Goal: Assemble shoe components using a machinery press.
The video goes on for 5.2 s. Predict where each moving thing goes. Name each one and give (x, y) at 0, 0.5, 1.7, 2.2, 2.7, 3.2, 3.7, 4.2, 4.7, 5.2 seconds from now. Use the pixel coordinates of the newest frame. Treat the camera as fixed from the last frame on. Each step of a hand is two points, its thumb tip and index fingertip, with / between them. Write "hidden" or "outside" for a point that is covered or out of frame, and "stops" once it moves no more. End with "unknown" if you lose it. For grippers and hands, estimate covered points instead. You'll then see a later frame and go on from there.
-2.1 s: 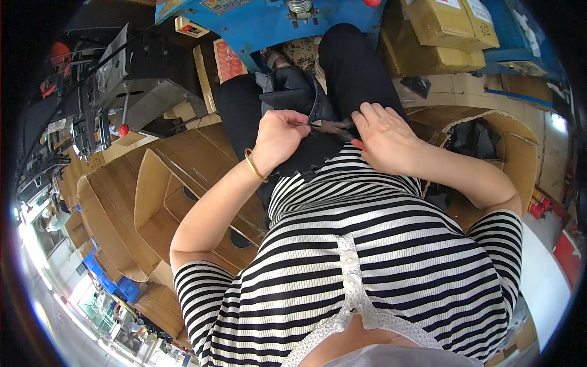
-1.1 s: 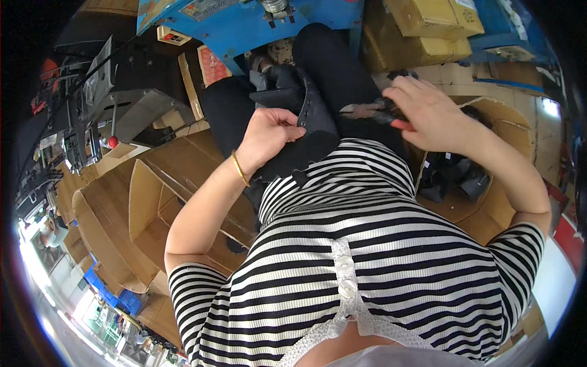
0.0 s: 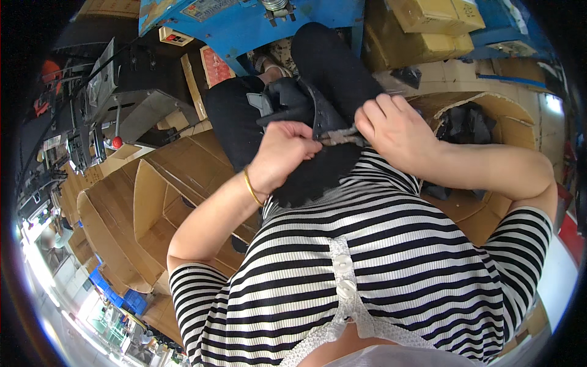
red and black handled pliers: (350, 137) (463, 89) outside stops
black leather boot upper: (305, 128) (310, 125) (319, 151) (315, 85) (286, 1) (285, 17) (283, 14) (247, 91) (278, 106) (276, 99)
left hand: (318, 145)/(319, 143) (322, 156)/(314, 158) (302, 152)/(306, 137) (266, 133)/(275, 58) (201, 6)/outside outside outside (207, 54)/(228, 67) (260, 123)/(258, 130) (241, 108)/(239, 100)
right hand: (372, 136)/(365, 115) (470, 124)/(461, 115) (355, 135)/(342, 109) (345, 49)/(344, 49) outside outside outside (276, 96)/(281, 88) (315, 41)/(308, 40) (288, 59)/(278, 68)

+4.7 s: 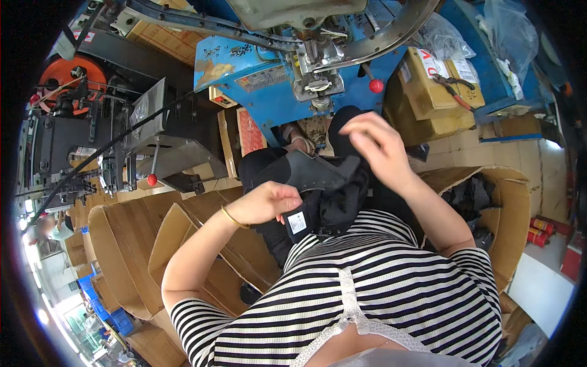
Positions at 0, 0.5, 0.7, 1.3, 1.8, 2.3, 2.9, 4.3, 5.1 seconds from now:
black leather boot upper: (316, 191) (314, 183) (304, 191) (345, 192) (353, 202) (357, 145) (343, 110) (334, 111) (324, 110)
left hand: (301, 203)/(298, 207) (285, 186)/(284, 179) (285, 196)/(290, 187) (321, 232)/(317, 211) (333, 234)/(335, 212) (315, 139)/(312, 138) (302, 67)/(307, 78) (305, 75)/(303, 82) (299, 76)/(295, 71)
right hand: (353, 148)/(347, 144) (327, 151)/(316, 155) (315, 173)/(312, 175) (358, 204)/(353, 192) (377, 203)/(372, 194) (392, 151)/(383, 137) (387, 96)/(379, 98) (377, 98)/(365, 99) (359, 95)/(355, 99)

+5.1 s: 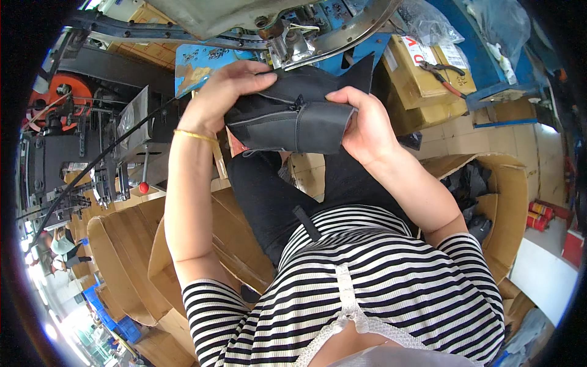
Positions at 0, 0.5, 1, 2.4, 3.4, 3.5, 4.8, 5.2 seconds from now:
black leather boot upper: (298, 110) (296, 112) (286, 112) (298, 129) (281, 113) (282, 113) (276, 182) (168, 280)
left hand: (269, 78)/(266, 73) (279, 78)/(267, 69) (264, 83)/(260, 77) (286, 105)/(282, 104) (268, 73)/(271, 77) (269, 73)/(273, 76) (255, 168)/(249, 170) (156, 253)/(148, 254)
right hand: (332, 91)/(328, 96) (334, 93)/(322, 97) (312, 91)/(312, 94) (311, 136)/(303, 125) (296, 102)/(295, 95) (293, 108)/(289, 99) (295, 234)/(288, 199) (488, 165)/(486, 161)

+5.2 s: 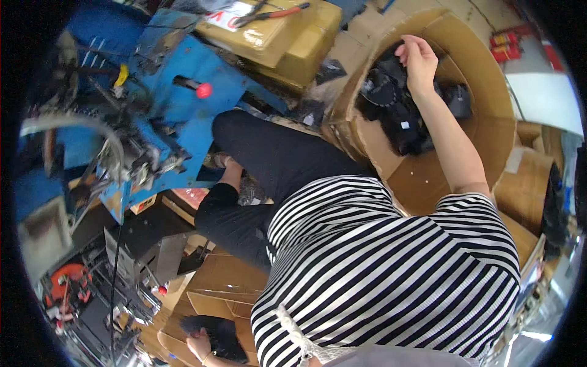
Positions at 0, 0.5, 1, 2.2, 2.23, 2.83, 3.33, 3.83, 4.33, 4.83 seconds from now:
black leather boot upper: hidden hidden hidden hidden hidden (423, 145) (411, 160) (408, 49) (290, 171) (275, 162)
large open cardboard box: (424, 110) (424, 110) (445, 114) (460, 111) (459, 105) (436, 105) (431, 106) stops
left hand: (194, 322)/(191, 326) (210, 260)/(202, 255) (267, 184)/(267, 175) (262, 192)/(261, 184) (261, 191)/(261, 183) (262, 199)/(262, 191) (277, 179)/(276, 166) (281, 143)/(270, 121) (276, 198)/(275, 190) (258, 214)/(252, 198)
right hand: (408, 46)/(403, 44) (370, 128)/(367, 133) (384, 168)/(381, 153) (431, 144)/(424, 123) (430, 153)/(423, 133) (409, 197)/(423, 192) (404, 167)/(402, 162) (453, 64)/(449, 59) (300, 162)/(296, 150) (288, 144)/(283, 143)

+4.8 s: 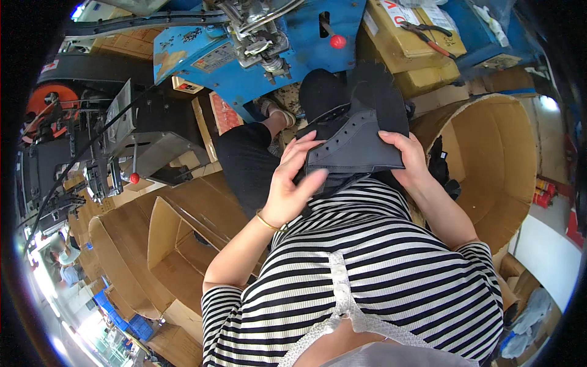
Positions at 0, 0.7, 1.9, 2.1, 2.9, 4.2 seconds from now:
black leather boot upper: (356, 138) (309, 87) (289, 73) (283, 70) (273, 69) (269, 76)
left hand: (321, 169)/(325, 151) (253, 77)/(249, 67) (241, 44)/(242, 48) (241, 42)/(239, 49) (235, 47)/(233, 52) (234, 62)/(233, 68)
right hand: (383, 132)/(374, 128) (354, 68)/(341, 71) (333, 41)/(321, 48) (323, 32)/(311, 40) (305, 30)/(298, 38) (286, 47)/(292, 52)

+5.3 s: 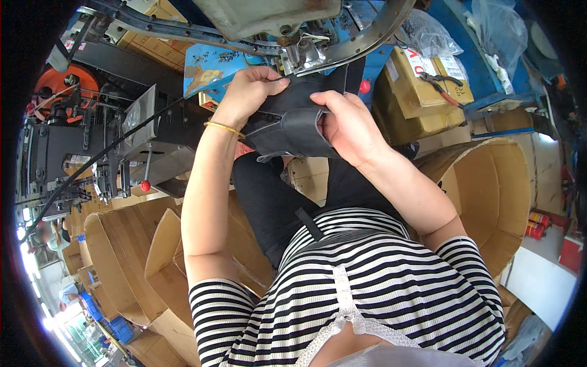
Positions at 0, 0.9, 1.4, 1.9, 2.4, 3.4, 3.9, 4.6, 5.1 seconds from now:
black leather boot upper: (293, 115) (288, 113) (281, 117) (290, 183) (308, 204) (312, 217) (308, 214) (318, 115) (314, 119)
left hand: (288, 81)/(285, 84) (287, 75)/(284, 79) (285, 78)/(281, 82) (284, 146)/(287, 155) (300, 222)/(298, 218) (326, 209)/(322, 204) (315, 188)/(311, 182) (252, 106)/(263, 84) (270, 91)/(272, 74)
right hand: (316, 91)/(308, 93) (297, 104)/(287, 93) (289, 99)/(282, 96) (287, 222)/(285, 201) (311, 200)/(312, 192) (328, 194)/(318, 188) (329, 205)/(322, 187) (360, 97)/(343, 82) (354, 101)/(340, 91)

